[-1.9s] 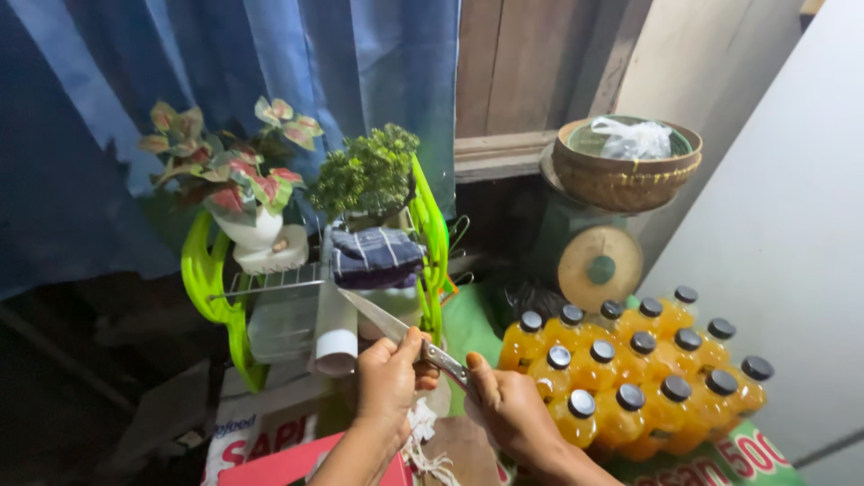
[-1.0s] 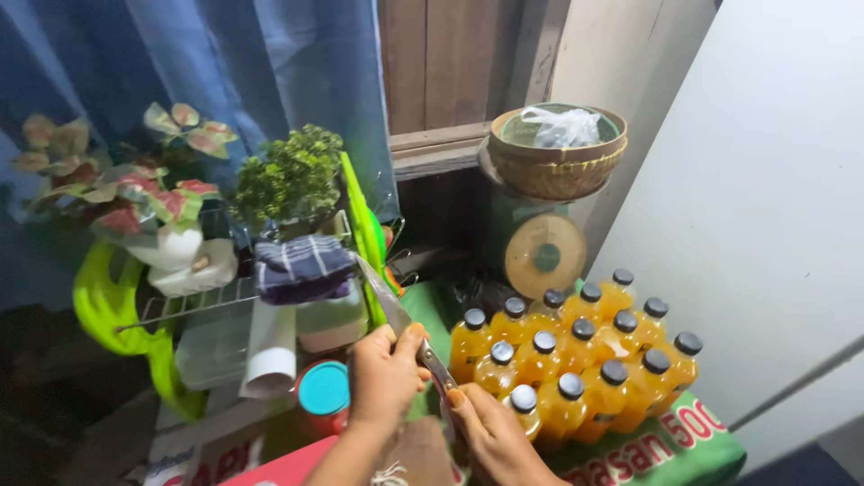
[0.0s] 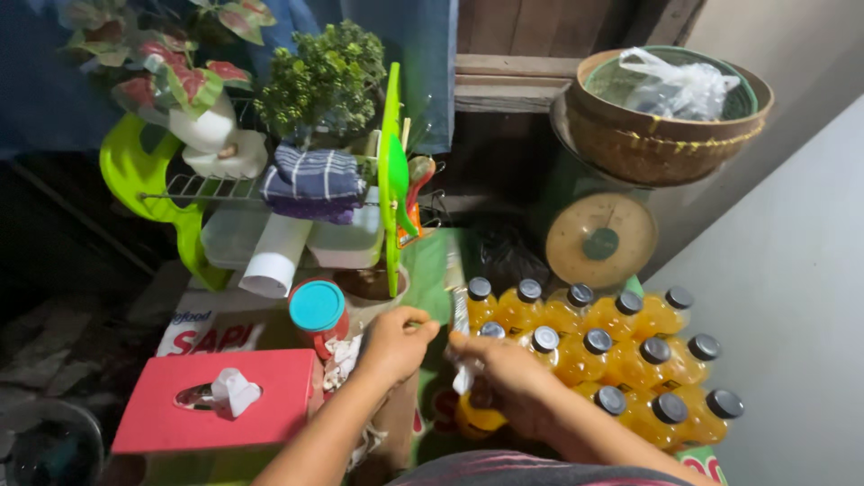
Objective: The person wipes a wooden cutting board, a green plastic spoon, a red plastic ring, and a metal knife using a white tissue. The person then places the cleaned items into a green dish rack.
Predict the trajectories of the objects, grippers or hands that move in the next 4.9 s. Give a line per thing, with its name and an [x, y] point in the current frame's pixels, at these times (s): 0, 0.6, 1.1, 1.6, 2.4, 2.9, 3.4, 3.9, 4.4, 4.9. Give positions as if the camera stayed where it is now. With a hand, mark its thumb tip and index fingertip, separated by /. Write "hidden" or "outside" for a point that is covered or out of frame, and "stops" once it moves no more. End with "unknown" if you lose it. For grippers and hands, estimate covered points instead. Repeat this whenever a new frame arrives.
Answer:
metal knife with dark handle: [460, 321] [441, 188] [418, 162] hidden hidden hidden hidden hidden [417, 173] [406, 148]
crumpled white tissue: [464, 375] [444, 257] [434, 202] [414, 200] [428, 196] [432, 237] [417, 237] [420, 223] [427, 193] [421, 161]
left hand: [437, 323]/[430, 319] [337, 360]/[318, 335] [337, 365]/[326, 338] [347, 365]/[337, 337] [355, 362]/[345, 334] [357, 363]/[346, 335] [339, 240]/[333, 222] [383, 149]/[384, 136] [390, 154]/[395, 131] [390, 155]/[390, 132]
right hand: [457, 339]/[452, 359] [435, 218]/[438, 241] [413, 173]/[427, 195] [403, 162]/[411, 195] [415, 177]/[425, 192] [418, 214]/[422, 208] [405, 227]/[407, 216] [411, 209]/[411, 214] [405, 191]/[420, 187] [410, 153]/[429, 155]

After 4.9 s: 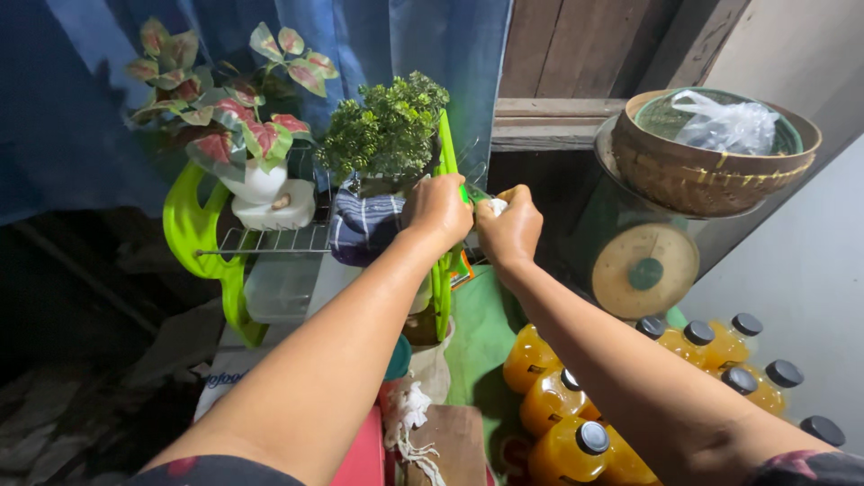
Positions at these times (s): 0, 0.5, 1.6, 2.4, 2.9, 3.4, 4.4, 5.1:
metal knife with dark handle: [479, 194] [498, 199] [422, 210] [435, 209] [445, 206] [461, 205] [503, 188] hidden
green plastic spoon: [466, 194] hidden [466, 182] [499, 135] [576, 144] [554, 237] [534, 199] [479, 200]
crumpled white tissue: [495, 207] [513, 275] [496, 205] [518, 166] [577, 186] [554, 277] [539, 250] [528, 225]
left hand: [466, 203]/[463, 180] [492, 189]/[487, 188] [433, 241]/[433, 233] [448, 239]/[444, 231] [461, 232]/[462, 219] [475, 233]/[470, 224] [466, 235]/[466, 232] [429, 248]/[430, 242]
right hand: [484, 200]/[502, 200] [488, 252]/[499, 259] [469, 204]/[458, 166] [492, 145]/[505, 98] [571, 140]/[555, 136] [550, 229]/[537, 236] [505, 216]/[511, 220] [462, 218]/[475, 213]

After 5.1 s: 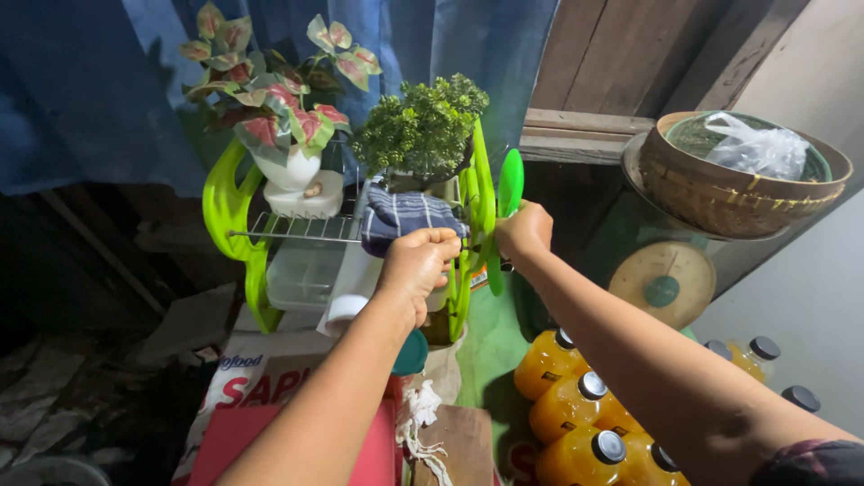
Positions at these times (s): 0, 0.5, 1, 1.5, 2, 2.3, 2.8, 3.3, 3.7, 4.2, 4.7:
green plastic spoon: [508, 203] [555, 157] [557, 115] [491, 161] [492, 170] stops
crumpled white tissue: [553, 229] [549, 214] [548, 221] [547, 227] [546, 233] [520, 273] [464, 361] [460, 432] [445, 462] [459, 396] [483, 372]
left hand: [460, 245]/[459, 239] [458, 247]/[458, 243] [475, 244]/[474, 233] [497, 256]/[492, 237] [492, 254]/[491, 250] [477, 250]/[493, 268] [452, 315]/[499, 340] [445, 388]/[504, 392] [442, 435]/[491, 430] [438, 425]/[484, 426] [429, 362]/[455, 382]
right hand: [489, 219]/[501, 215] [565, 156]/[549, 174] [553, 121]/[556, 117] [492, 168]/[520, 150] [548, 210]/[550, 202] [483, 345]/[472, 296] [497, 401]/[483, 368] outside/[511, 469] outside [514, 452]/[490, 423] [485, 398]/[476, 376]

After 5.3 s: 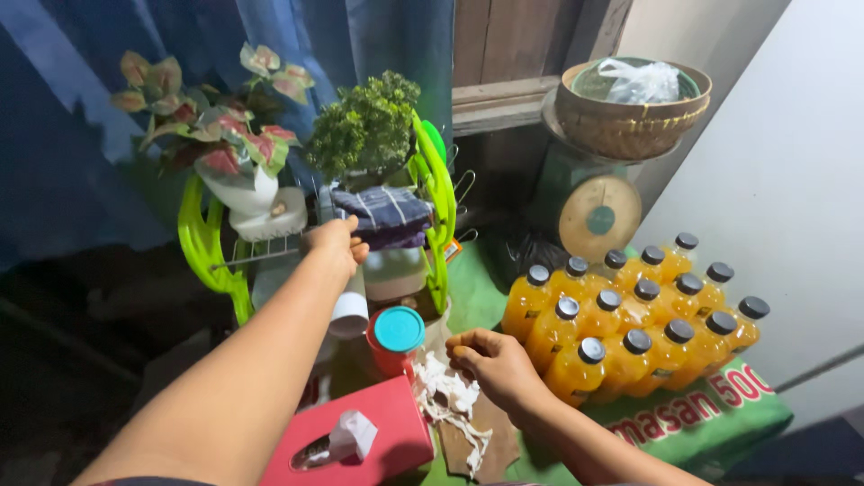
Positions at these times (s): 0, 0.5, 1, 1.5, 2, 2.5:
blue checkered cloth: [379, 209] [400, 175] [469, 319] [507, 309] [497, 294] [425, 319]
left hand: [353, 215]/[349, 227] [357, 156]/[362, 155] [439, 311]/[444, 303] [499, 330]/[492, 307] [448, 278]/[491, 280] [427, 332]/[430, 299]
right hand: [455, 349]/[447, 347] [478, 274]/[455, 291] [463, 284]/[453, 297] [491, 259]/[460, 277] [489, 299]/[470, 265] [455, 363]/[447, 330]

